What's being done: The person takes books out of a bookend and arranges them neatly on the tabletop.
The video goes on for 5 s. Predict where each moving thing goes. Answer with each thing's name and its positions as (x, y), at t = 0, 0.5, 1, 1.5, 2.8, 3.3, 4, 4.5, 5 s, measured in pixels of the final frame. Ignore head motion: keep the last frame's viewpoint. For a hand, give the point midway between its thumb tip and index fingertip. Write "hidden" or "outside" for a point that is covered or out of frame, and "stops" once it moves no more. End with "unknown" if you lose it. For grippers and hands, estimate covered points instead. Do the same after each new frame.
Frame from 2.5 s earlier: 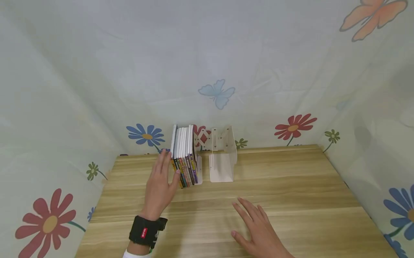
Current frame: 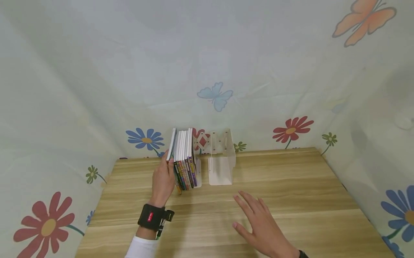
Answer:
blue geography book with Big Ben cover: (173, 159) (172, 158) (171, 157) (170, 153) (165, 145) (162, 141) (158, 131) (171, 140) (191, 151)
left hand: (175, 153) (173, 152) (171, 150) (170, 147) (160, 135) (154, 133) (134, 127) (144, 129) (159, 135)
right hand: (236, 207) (237, 201) (236, 193) (236, 185) (234, 167) (232, 164) stops

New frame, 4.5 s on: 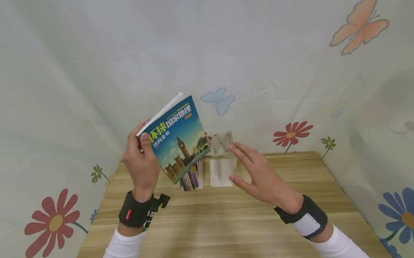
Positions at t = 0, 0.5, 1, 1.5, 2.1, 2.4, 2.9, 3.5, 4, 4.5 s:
blue geography book with Big Ben cover: (177, 139) (196, 150) (205, 159) (213, 170) (217, 178) (218, 179) (222, 180) (229, 179) (232, 187) (237, 193)
left hand: (152, 128) (166, 134) (170, 140) (175, 145) (179, 151) (179, 153) (181, 157) (206, 187) (209, 190) (213, 192)
right hand: (233, 162) (234, 161) (236, 159) (240, 155) (240, 165) (243, 165) (252, 167) (260, 170) (259, 178) (262, 185)

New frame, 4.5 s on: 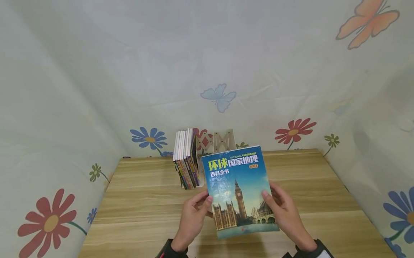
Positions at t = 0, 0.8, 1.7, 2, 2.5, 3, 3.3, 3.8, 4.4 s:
blue geography book with Big Ben cover: (240, 192) (239, 201) (237, 211) (237, 213) (237, 214) stops
left hand: (215, 192) (217, 196) (216, 205) (216, 206) (216, 208) stops
right hand: (265, 184) (262, 193) (256, 204) (256, 206) (256, 209) stops

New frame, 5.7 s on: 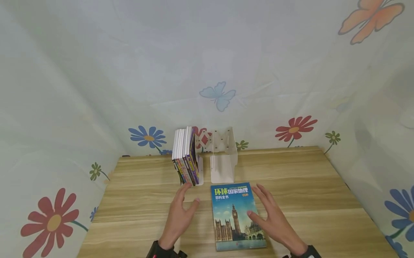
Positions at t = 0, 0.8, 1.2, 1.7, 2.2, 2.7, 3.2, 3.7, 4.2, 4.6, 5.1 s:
left hand: (199, 187) (178, 170) (177, 163) (178, 157) (178, 157) (179, 156) (180, 155) stops
right hand: (252, 196) (244, 200) (241, 201) stops

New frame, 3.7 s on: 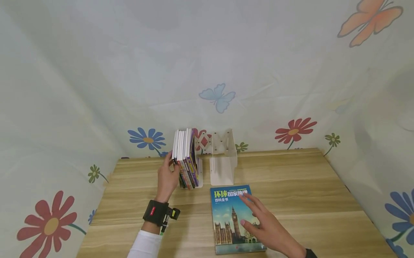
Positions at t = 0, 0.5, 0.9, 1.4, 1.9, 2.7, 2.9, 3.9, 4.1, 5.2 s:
dark Sherlock Holmes book: (174, 158) (175, 158) (175, 158) (174, 159) (174, 158) (173, 158) (173, 156) (172, 151) (172, 149) (169, 142)
left hand: (179, 155) (180, 155) (180, 154) (179, 154) (179, 153) (177, 152) (176, 151) (173, 146) (172, 144) (167, 137)

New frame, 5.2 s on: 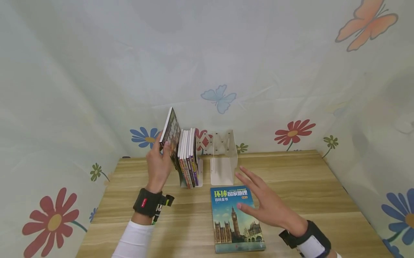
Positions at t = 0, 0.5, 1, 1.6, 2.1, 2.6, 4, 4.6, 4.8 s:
dark Sherlock Holmes book: (172, 140) (169, 134) (165, 128) (165, 120) (169, 118) (188, 129) (218, 166) (219, 173) (221, 176)
left hand: (170, 136) (164, 132) (159, 128) (150, 124) (152, 124) (167, 134) (188, 159) (191, 163) (192, 165)
right hand: (240, 187) (240, 183) (237, 179) (238, 177) (241, 173) (248, 168) (250, 164) (249, 164) (248, 167)

